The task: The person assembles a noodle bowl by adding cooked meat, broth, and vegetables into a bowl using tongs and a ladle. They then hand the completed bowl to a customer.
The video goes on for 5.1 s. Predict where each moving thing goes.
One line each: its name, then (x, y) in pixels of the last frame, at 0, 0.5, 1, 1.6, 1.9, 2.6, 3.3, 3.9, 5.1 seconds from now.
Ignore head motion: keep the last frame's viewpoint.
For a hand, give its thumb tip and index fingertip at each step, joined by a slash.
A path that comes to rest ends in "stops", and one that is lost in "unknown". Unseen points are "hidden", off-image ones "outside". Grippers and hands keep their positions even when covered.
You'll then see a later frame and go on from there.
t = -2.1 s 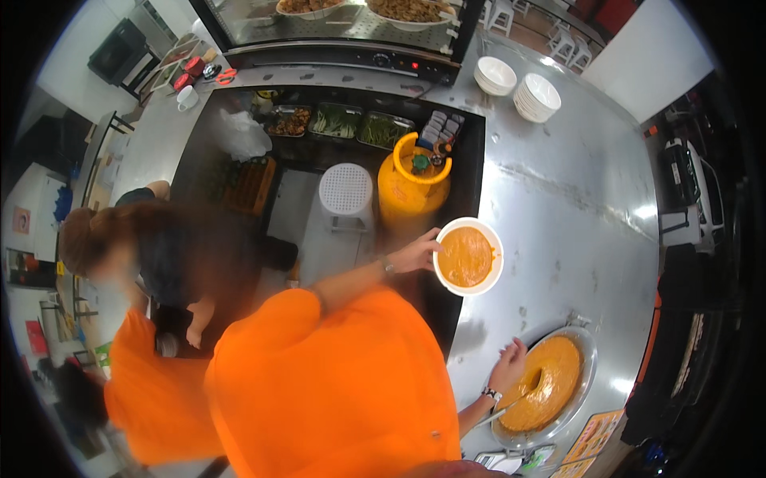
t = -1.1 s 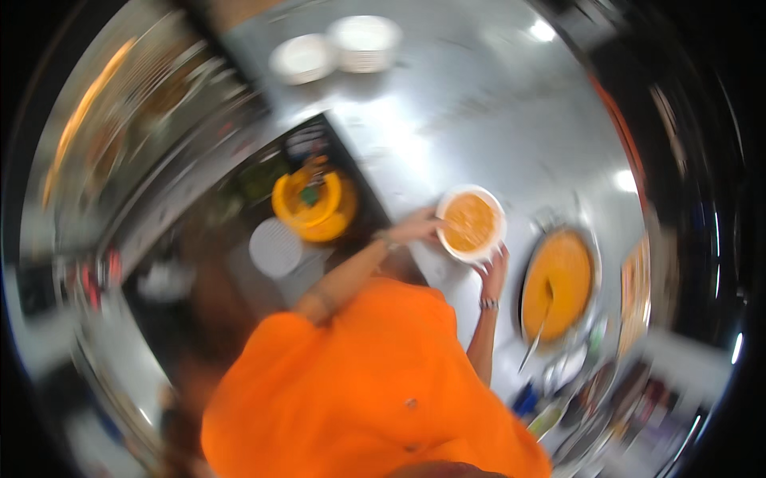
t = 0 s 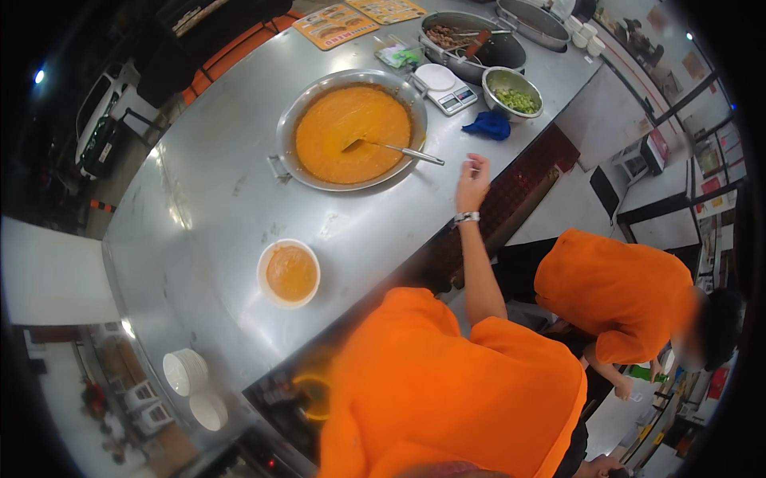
white digital kitchen scale: (444, 88) (442, 86) (455, 111) (458, 157) (450, 195) (306, 360) (253, 341) stops
empty white bowl: (178, 372) (178, 372) (178, 372) (178, 372) (178, 372) (178, 372) (178, 372) (179, 372) (229, 337)
left hand: (228, 374)/(214, 373) (377, 340)/(373, 341) (418, 264)/(410, 269) (448, 254)/(441, 254) (454, 231)/(448, 229) (319, 380)/(318, 374) outside outside outside
right hand: (463, 163)/(466, 157) (443, 113)/(447, 93) (447, 167)/(452, 139) (445, 167)/(441, 138) (443, 211)/(435, 179) (384, 287)/(375, 286) (265, 360)/(263, 358) (187, 361)/(186, 359) (234, 319)/(232, 311)

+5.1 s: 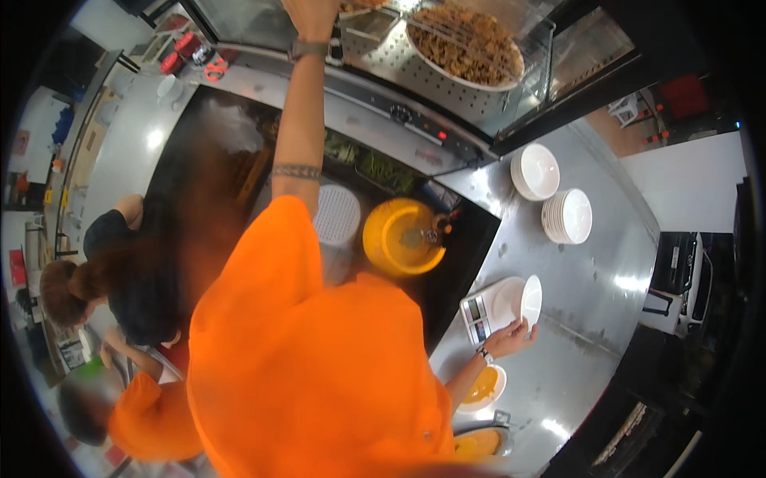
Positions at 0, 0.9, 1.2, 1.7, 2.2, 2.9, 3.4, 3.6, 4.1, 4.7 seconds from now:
empty white bowl: (527, 304) (586, 216) (582, 216) stops
shallow white meat bowl: hidden outside outside outside (467, 306) (485, 397) (489, 398) (488, 396) (483, 401) (490, 412)
sliding glass door of food warmer: (257, 22) outside stops
left hand: outside outside outside outside (450, 292)/(451, 273) (444, 332)/(444, 313) (431, 339)/(434, 325) (451, 347)/(456, 338) (462, 388)/(471, 387) (494, 404)/(507, 404)
right hand: (523, 320)/(526, 319) (578, 236)/(581, 231) (567, 236)/(570, 230) (533, 256)/(534, 245) (478, 330)/(472, 314) (485, 413)/(501, 408) (484, 411)/(506, 408) (479, 409)/(500, 408) (481, 413)/(496, 415) (494, 426)/(508, 421)

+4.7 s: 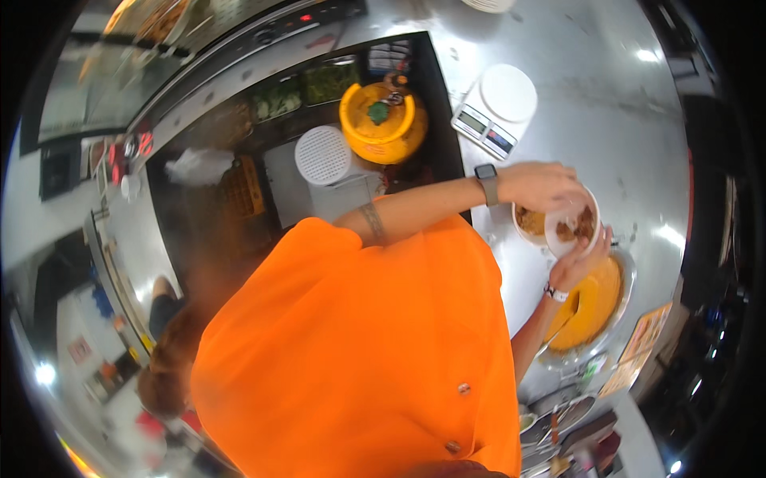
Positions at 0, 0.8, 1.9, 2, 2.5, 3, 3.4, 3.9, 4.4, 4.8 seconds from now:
shallow white meat bowl: (572, 222) (530, 169) (236, 211) (232, 209) (270, 188) (282, 186) (279, 190) (317, 170) (435, 282) (492, 350)
left hand: (566, 206)/(582, 200) (456, 161)/(466, 167) (236, 234)/(238, 217) (231, 234)/(234, 215) (250, 209)/(265, 193) (253, 201)/(266, 177) (249, 204)/(251, 177) (282, 172)/(304, 154) (422, 249)/(438, 245) (507, 339)/(505, 333)
right hand: (588, 238)/(602, 225) (555, 170)/(541, 161) (262, 152)/(267, 152) (251, 167)/(256, 165) (283, 176)/(285, 162) (304, 174)/(304, 165) (299, 174)/(305, 161) (402, 233)/(405, 221) (437, 316)/(447, 300) (483, 376)/(494, 369)

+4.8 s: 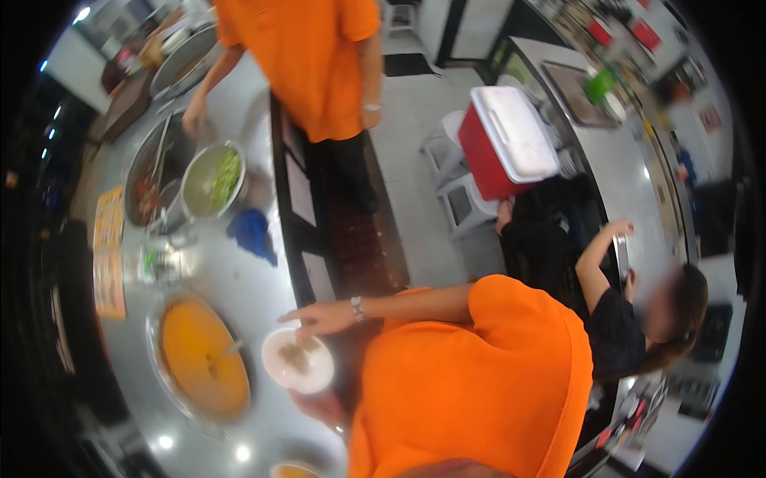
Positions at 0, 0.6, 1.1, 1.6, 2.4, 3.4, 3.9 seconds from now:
shallow white meat bowl: (298, 360) (316, 275) (418, 327) (496, 354) (514, 419) (537, 389) (527, 411)
left hand: (288, 385)/(286, 366) (273, 262)/(290, 252) (404, 294)/(415, 292) (501, 326)/(492, 324) (535, 406)/(530, 407) (552, 366)/(541, 369) (548, 399)/(532, 401)
right hand: (299, 334)/(284, 323) (352, 260)/(349, 233) (457, 342)/(457, 318) (505, 387)/(512, 372) (503, 441)/(502, 431) (531, 408)/(528, 396) (515, 426)/(513, 414)

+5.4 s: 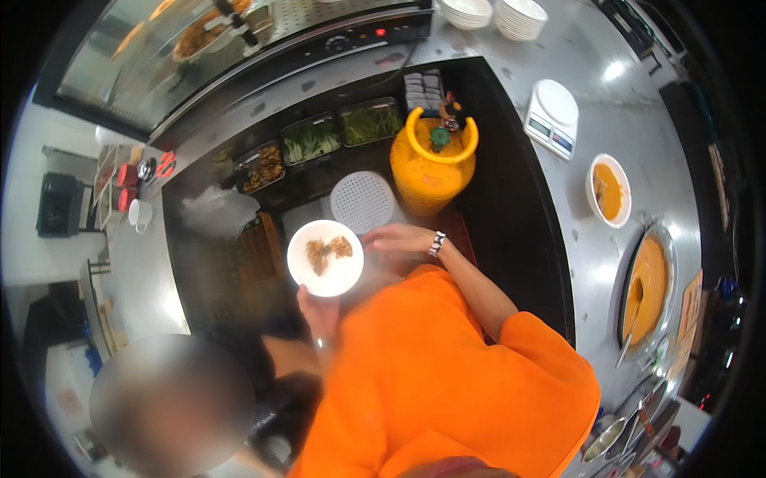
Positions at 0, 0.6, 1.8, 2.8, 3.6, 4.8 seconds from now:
shallow white meat bowl: (326, 258) (396, 309) (543, 374) (579, 398) (617, 246) (605, 179)
metal tongs: hidden hidden (640, 436) (637, 429) (668, 323) (635, 223)
left hand: (303, 286)/(312, 264) (347, 300)/(370, 290) (549, 380)/(540, 356) (589, 407)/(577, 382) (608, 249)/(602, 234) (598, 177)/(582, 157)
right hand: (375, 245)/(364, 241) (429, 325)/(414, 309) (623, 451)/(620, 450) (627, 440)/(625, 442) (650, 362)/(662, 343) (622, 273)/(632, 254)

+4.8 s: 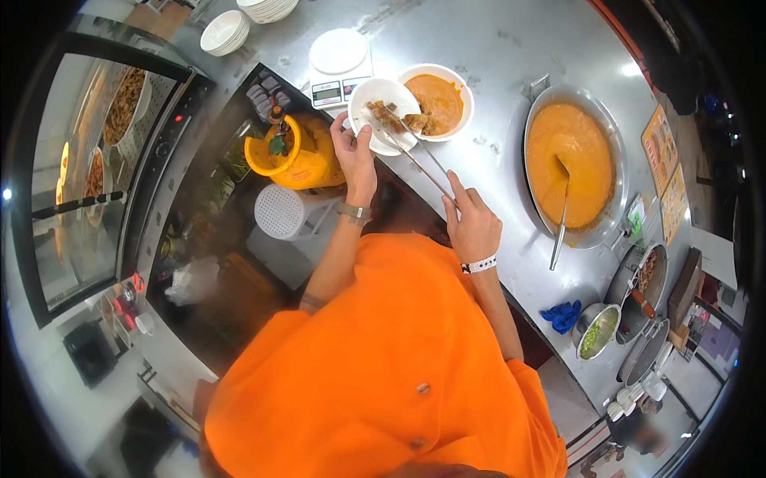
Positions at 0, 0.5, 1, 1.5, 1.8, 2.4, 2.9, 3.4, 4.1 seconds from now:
shallow white meat bowl: (384, 116) (392, 101) (426, 99) (387, 79) (326, 118) (297, 214) (237, 102) (282, 46) (275, 45)
metal tongs: (415, 155) (461, 138) (472, 126) (494, 130) (474, 146) (458, 137) (422, 102) (380, 113) (410, 77)
left hand: (366, 126)/(347, 114) (373, 105)/(358, 87) (410, 96)/(404, 72) (358, 76)/(355, 61) (294, 127)/(307, 110) (286, 229)/(293, 210) (236, 118)/(244, 110) (280, 60)/(283, 59) (61, 224)/(63, 247)
right hand: (449, 200)/(453, 174) (488, 182)/(498, 157) (505, 165)/(508, 141) (519, 170)/(523, 149) (500, 177)/(505, 159) (488, 181)/(490, 159) (451, 163)/(460, 140) (396, 172)/(414, 153) (425, 131)/(431, 121)

